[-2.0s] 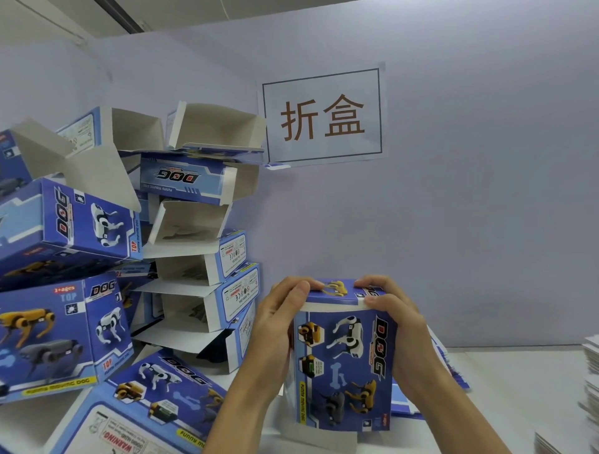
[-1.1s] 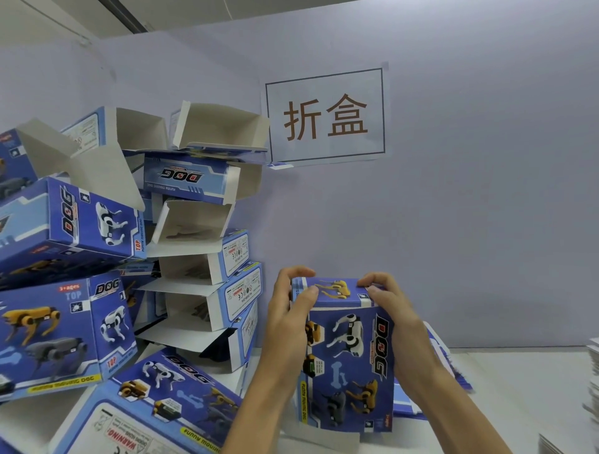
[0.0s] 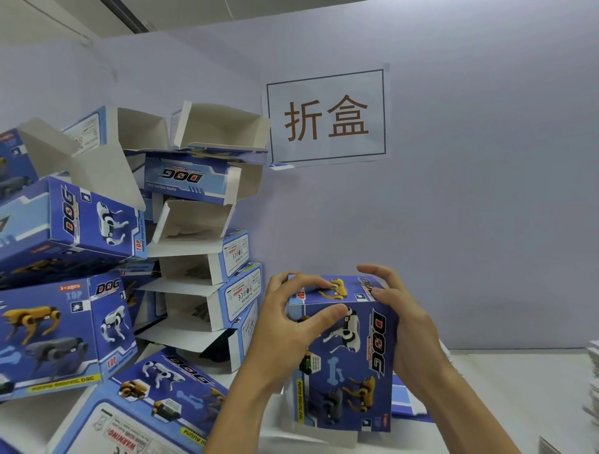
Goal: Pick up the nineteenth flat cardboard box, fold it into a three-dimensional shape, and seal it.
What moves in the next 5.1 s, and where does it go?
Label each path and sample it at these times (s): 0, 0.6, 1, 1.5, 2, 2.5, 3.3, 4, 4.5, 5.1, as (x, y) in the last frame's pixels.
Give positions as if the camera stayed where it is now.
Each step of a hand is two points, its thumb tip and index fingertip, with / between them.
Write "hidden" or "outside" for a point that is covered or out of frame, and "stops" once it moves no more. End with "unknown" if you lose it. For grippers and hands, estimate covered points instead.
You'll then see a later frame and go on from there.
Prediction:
blue robot dog cardboard box: (343, 360) (330, 317) (282, 278) (347, 294) (341, 357) (344, 359) (333, 362) (338, 358) (333, 364) (330, 382)
left hand: (340, 307)/(331, 289) (264, 266)/(267, 274) (218, 278)/(236, 293) (278, 301)/(271, 291) (285, 286)/(299, 303) (316, 294)/(302, 323) (278, 311)/(284, 317) (289, 294)/(296, 305) (284, 307)/(299, 302) (305, 283)/(311, 289)
right hand: (367, 289)/(357, 272) (418, 276)/(405, 260) (375, 303)/(361, 336) (412, 310)/(395, 305) (382, 284)/(378, 303) (390, 297)/(393, 327) (382, 318)/(376, 318) (388, 304)/(380, 295) (383, 311)/(368, 292) (371, 288)/(359, 299)

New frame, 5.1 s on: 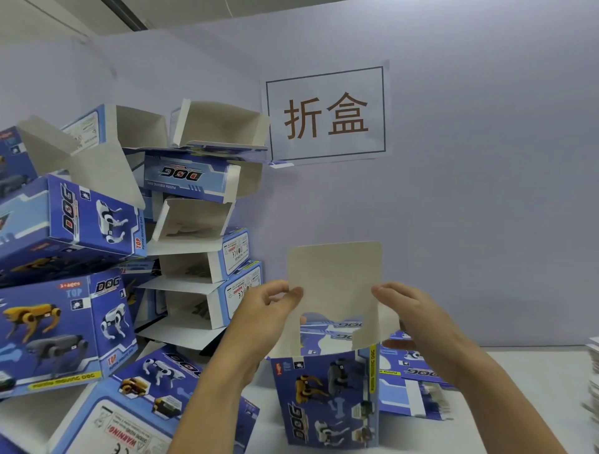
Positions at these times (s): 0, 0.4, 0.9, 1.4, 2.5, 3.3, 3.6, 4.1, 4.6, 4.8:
blue robot dog cardboard box: (329, 379) (330, 394) (343, 396) (340, 404) (336, 410) (334, 419) (333, 423) (333, 423) (330, 409) (327, 405)
left hand: (304, 281)/(310, 286) (299, 299)/(304, 304) (313, 301)/(315, 294) (314, 305)/(316, 298) (312, 335)/(315, 341) (316, 287)/(321, 270) (315, 288)/(322, 272) (317, 288)/(325, 275) (305, 291)/(311, 269) (300, 303)/(296, 283)
right hand: (370, 286)/(359, 296) (362, 290)/(362, 309) (385, 310)/(383, 320) (376, 320)/(374, 333) (373, 337)/(373, 339) (367, 285)/(365, 268) (369, 288)/(366, 273) (369, 289)/(365, 277) (361, 308)/(358, 275) (359, 332)/(362, 306)

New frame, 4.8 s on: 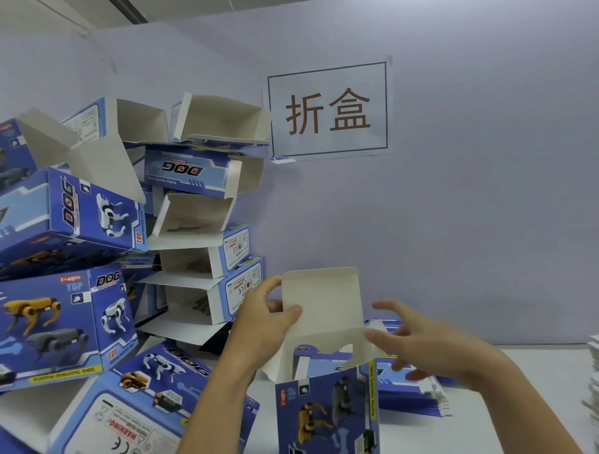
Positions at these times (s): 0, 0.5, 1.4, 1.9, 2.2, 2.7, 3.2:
blue robot dog cardboard box: (328, 401) (337, 392) (338, 363) (344, 357) (375, 343) (367, 315) (267, 59)
left hand: (301, 299)/(297, 279) (277, 271)/(291, 276) (310, 294)/(307, 290) (309, 285)/(328, 292) (355, 370)/(343, 302) (346, 339)/(322, 278) (257, 51)/(286, 92)
right hand: (360, 328)/(363, 303) (384, 325)/(370, 297) (388, 288)/(356, 293) (365, 290)/(351, 283) (402, 294)/(388, 266) (407, 285)/(393, 269) (449, 329)/(421, 316)

